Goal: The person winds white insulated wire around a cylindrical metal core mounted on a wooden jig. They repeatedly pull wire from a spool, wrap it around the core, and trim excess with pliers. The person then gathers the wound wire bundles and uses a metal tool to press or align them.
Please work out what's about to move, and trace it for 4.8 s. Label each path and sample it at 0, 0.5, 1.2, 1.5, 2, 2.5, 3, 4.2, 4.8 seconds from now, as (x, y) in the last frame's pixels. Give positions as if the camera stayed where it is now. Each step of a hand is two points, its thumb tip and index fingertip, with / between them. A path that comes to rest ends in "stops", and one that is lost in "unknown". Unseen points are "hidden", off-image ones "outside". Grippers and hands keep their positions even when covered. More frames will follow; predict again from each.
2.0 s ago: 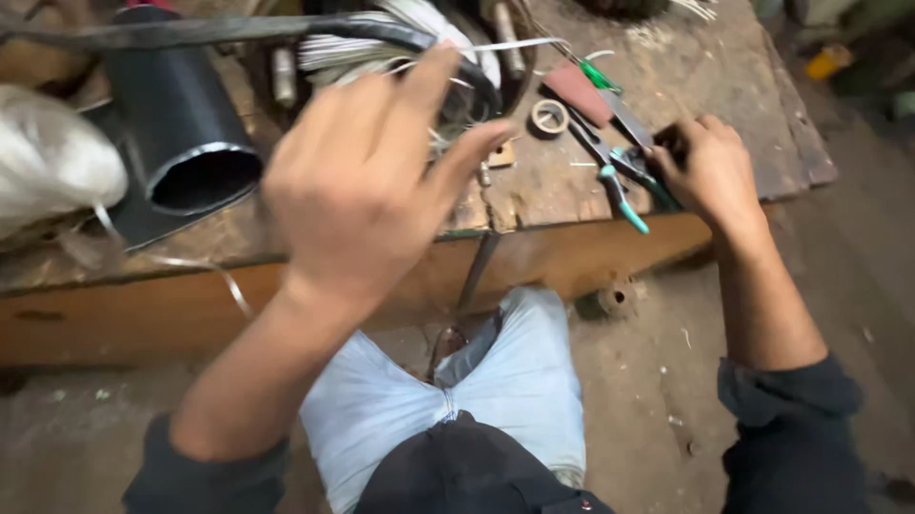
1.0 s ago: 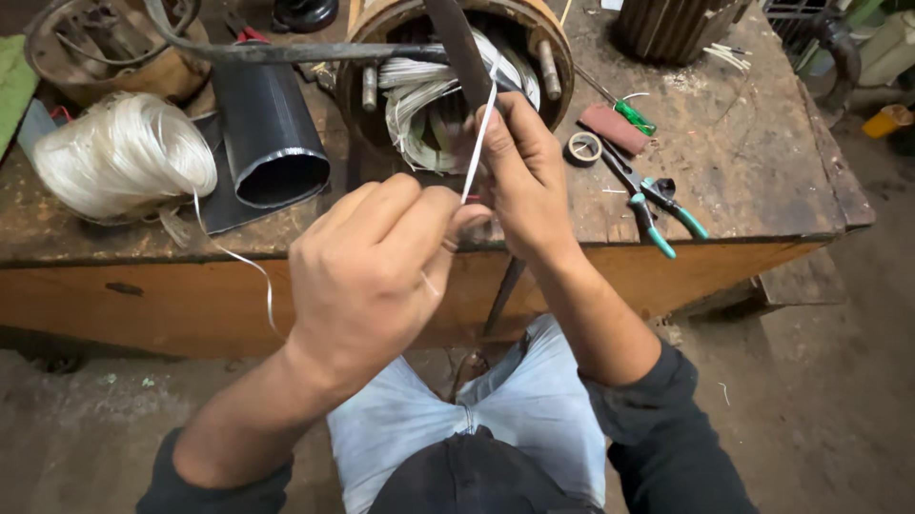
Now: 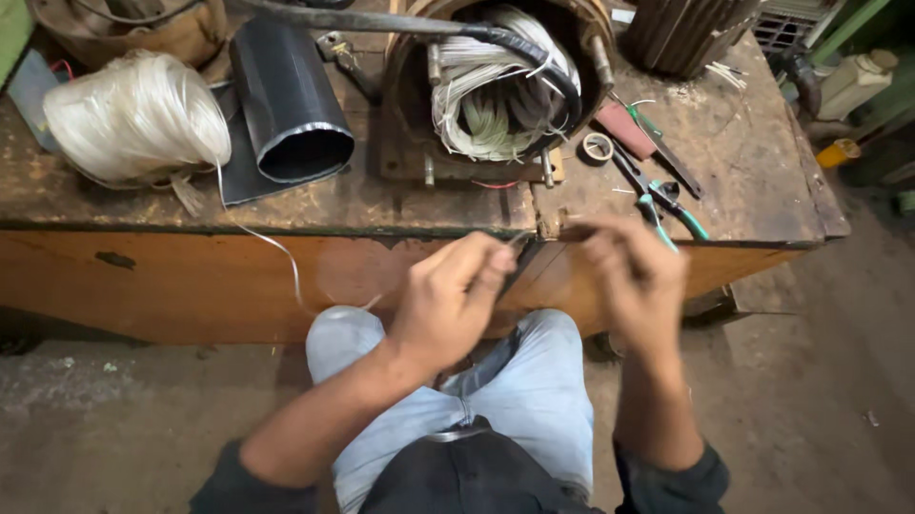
white binding strip: (375, 300) (471, 219) (437, 201) (342, 181) (337, 188) (357, 187) (384, 156) (495, 152) (357, 164)
left hand: (505, 255)/(501, 255) (492, 97)/(465, 5) (464, 95)/(412, 51) (460, 97)/(432, 49) (460, 103)/(434, 70) (494, 161)/(500, 133) (506, 84)/(506, 74) (432, 206)/(457, 170) (510, 88)/(517, 73)
right hand: (594, 239)/(585, 215) (611, 157)/(626, 134) (525, 51)/outside (537, 59)/outside (526, 89)/(517, 24) (644, 97)/(646, 87) (558, 43)/(544, 11) (499, 209)/(495, 191) (605, 65)/(601, 53)

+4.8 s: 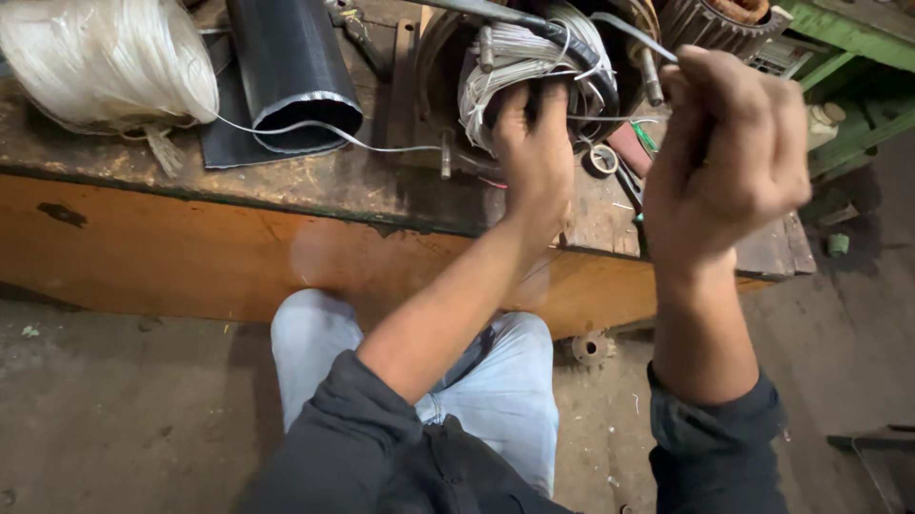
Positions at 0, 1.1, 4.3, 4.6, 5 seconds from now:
white binding strip: (400, 148) (393, 175) (535, 154) (539, 149) (536, 130)
left hand: (553, 87)/(560, 72) (542, 93)/(552, 79) (589, 11)/(541, 13) (538, 173)/(534, 191) (526, 227)/(518, 213)
right hand: (692, 76)/(697, 62) (633, 26)/(620, 12) (447, 234)/(458, 220) (507, 324)/(499, 316) (536, 168)/(530, 141)

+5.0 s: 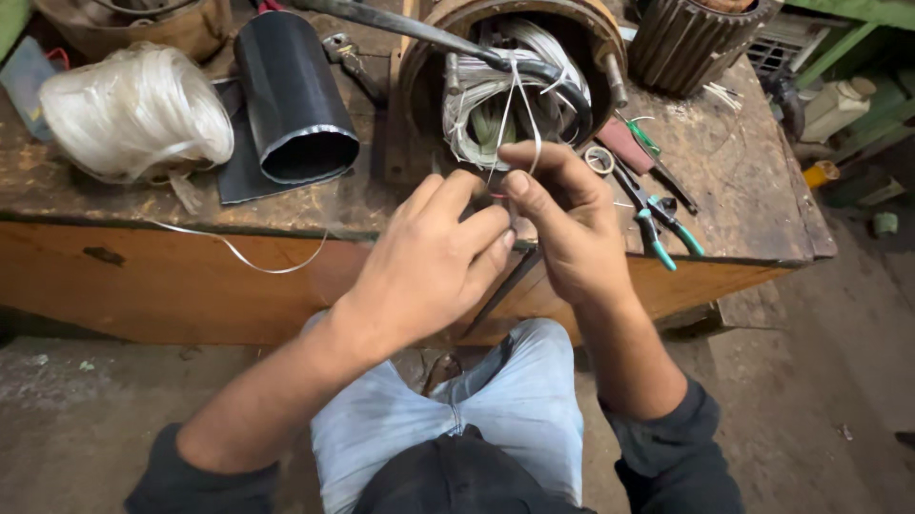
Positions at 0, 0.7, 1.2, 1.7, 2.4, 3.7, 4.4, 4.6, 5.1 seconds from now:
flat metal cutting blade: (666, 180) (666, 180) (666, 180) (666, 180) (658, 171) (555, 62) (695, 152) (673, 137) (673, 137)
white binding strip: (512, 143) (539, 117) (467, 106) (450, 139) (523, 90) (553, 224) (501, 259) (356, 285) (456, 287)
left hand: (510, 239)/(502, 226) (532, 143)/(537, 123) (444, 120)/(408, 166) (459, 170)/(430, 130) (509, 93)/(499, 86) (548, 254)/(539, 246) (480, 281)/(479, 276) (512, 274)/(504, 272) (493, 119)/(445, 72)
right hand: (517, 180)/(509, 154) (549, 96)/(551, 91) outside (772, 164)/(774, 167) (665, 215)/(659, 213) (577, 99)/(567, 101) (711, 183)/(706, 186) (538, 281)/(533, 255) (565, 253)/(573, 235)

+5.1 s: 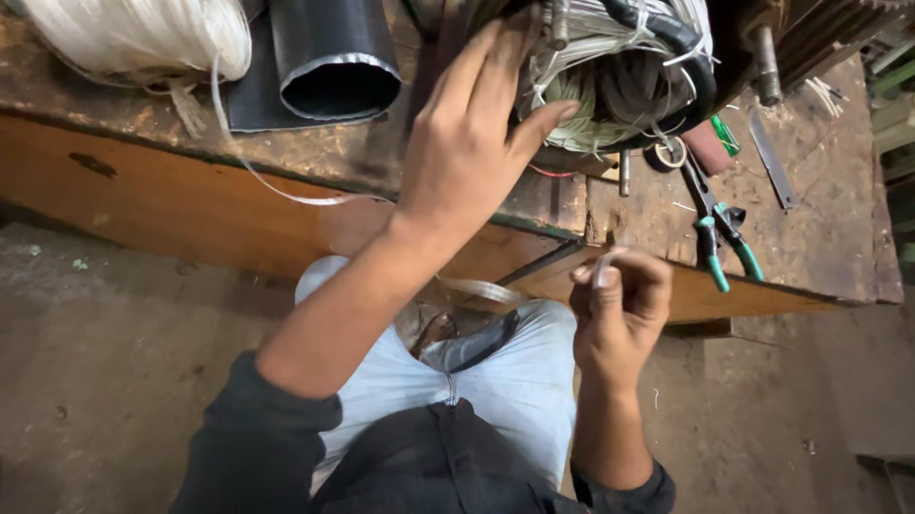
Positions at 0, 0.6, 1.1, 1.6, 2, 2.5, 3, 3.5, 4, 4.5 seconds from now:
white binding strip: (472, 288) (474, 271) (513, 280) (570, 210) (374, 158) (381, 160) (382, 154) (390, 151) (384, 150) (391, 172)
left hand: (564, 101)/(516, 25) (516, 88)/(506, 44) (578, 80)/(534, 7) (553, 98)/(580, 48) (588, 93)/(617, 41) (628, 31)/outside (635, 9)/outside (645, 6)/outside (639, 4)/outside (556, 277)/(581, 225)
right hand: (609, 274)/(622, 255) (598, 268)/(601, 256) (607, 263)/(621, 257) (819, 103)/(859, 66) (665, 69)/outside (712, 28)/(737, 18) (681, 23)/(703, 7) (711, 38)/(716, 34) (710, 48)/(707, 21) (600, 265)/(578, 250)

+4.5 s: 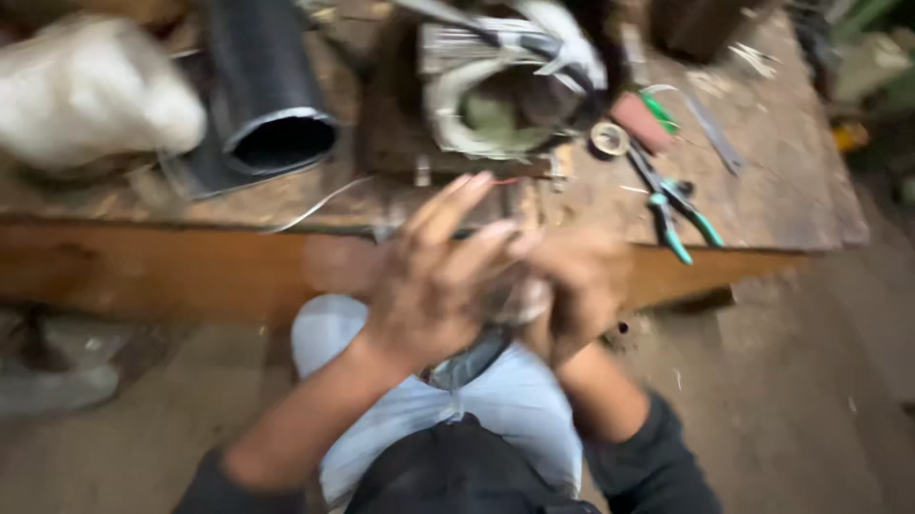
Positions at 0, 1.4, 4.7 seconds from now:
white binding strip: (322, 204) (243, 255) (246, 256)
left hand: (502, 273)/(499, 220) (477, 78)/(431, 21) (469, 171)/(418, 71)
right hand: (530, 254)/(510, 244) (586, 233)/(599, 207) (442, 335)/(435, 337)

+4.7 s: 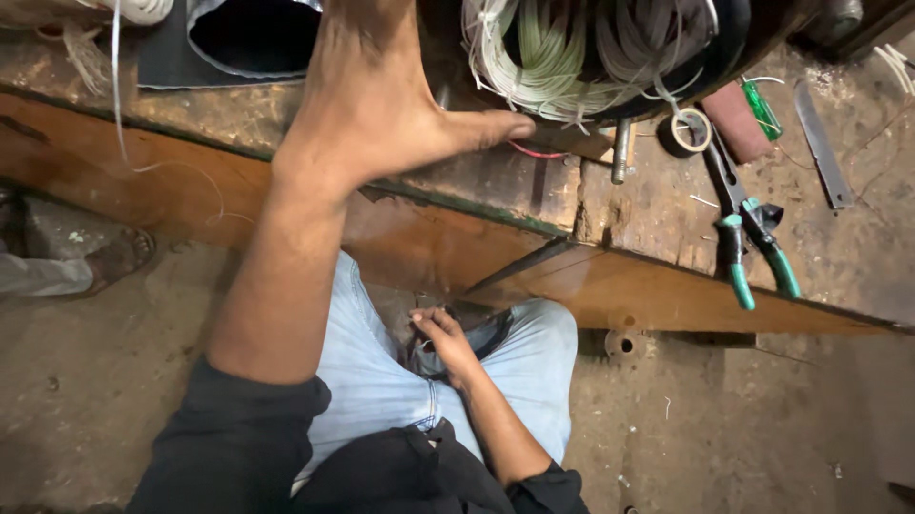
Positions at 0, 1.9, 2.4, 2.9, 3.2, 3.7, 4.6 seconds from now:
white binding strip: (207, 180) (198, 192) (110, 170) (202, 182) (209, 178) (204, 179) (110, 141)
right hand: (418, 319)/(410, 319) (401, 334)/(401, 330) (398, 333)/(403, 329) (412, 327)/(418, 342) (414, 327)/(420, 330) (393, 326)/(411, 322) (394, 319)/(401, 312)

